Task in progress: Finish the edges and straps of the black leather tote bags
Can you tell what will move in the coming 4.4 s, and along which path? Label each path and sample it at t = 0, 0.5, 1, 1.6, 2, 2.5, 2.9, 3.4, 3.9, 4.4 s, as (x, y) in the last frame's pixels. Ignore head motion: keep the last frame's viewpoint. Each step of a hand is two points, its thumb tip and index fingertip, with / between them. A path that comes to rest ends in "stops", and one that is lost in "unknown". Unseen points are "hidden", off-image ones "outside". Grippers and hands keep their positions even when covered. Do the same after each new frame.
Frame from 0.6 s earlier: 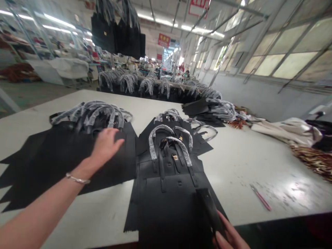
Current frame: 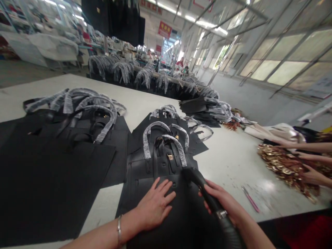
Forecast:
black handheld nozzle tool with hose: (209, 195) (217, 192) (212, 201) (219, 210) (224, 215) (236, 224) (234, 227) (212, 211) (202, 198) (194, 198)
black leather strap with gold clasp: (170, 158) (170, 158) (170, 158) (170, 158) (170, 158) (170, 158) (170, 158) (170, 158) (169, 151) (164, 162)
left hand: (173, 208)/(176, 195) (172, 208)/(176, 195) (172, 207)/(176, 195) (175, 192)/(177, 191) (190, 185)/(191, 186) (194, 190)/(191, 191) (194, 181)/(193, 184) (183, 184)/(188, 179) (172, 157)/(172, 156) (157, 162)/(163, 163)
right hand: (203, 186)/(199, 181) (211, 183)/(207, 180) (212, 196)/(206, 192) (219, 206)/(215, 197) (228, 216)/(221, 203) (242, 228)/(235, 217) (239, 231)/(233, 219) (213, 203)/(208, 195) (203, 194)/(201, 184) (198, 202)/(195, 187)

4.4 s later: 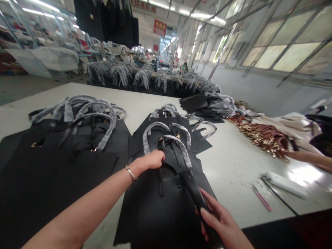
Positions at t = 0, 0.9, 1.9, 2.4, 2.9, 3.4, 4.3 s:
black handheld nozzle tool with hose: (198, 199) (190, 204) (146, 206) (148, 218) stops
pink thread snips: (262, 198) (262, 198) (262, 198) (241, 194) (218, 190) (193, 186) (191, 192)
black leather strap with gold clasp: (166, 163) (162, 197) (184, 186) (184, 190) (183, 190) (184, 192) (184, 195)
left hand: (159, 163)/(164, 164) (170, 188)/(170, 183) (189, 186)/(186, 183) (187, 184)/(186, 183) (185, 184)/(187, 182) (186, 184)/(190, 184) (189, 187)/(191, 192)
right hand: (200, 205)/(198, 188) (197, 212)/(190, 196) (163, 229)/(163, 202) (257, 196)/(254, 196) (209, 188)/(209, 178) (195, 189)/(191, 178) (195, 195)/(191, 188)

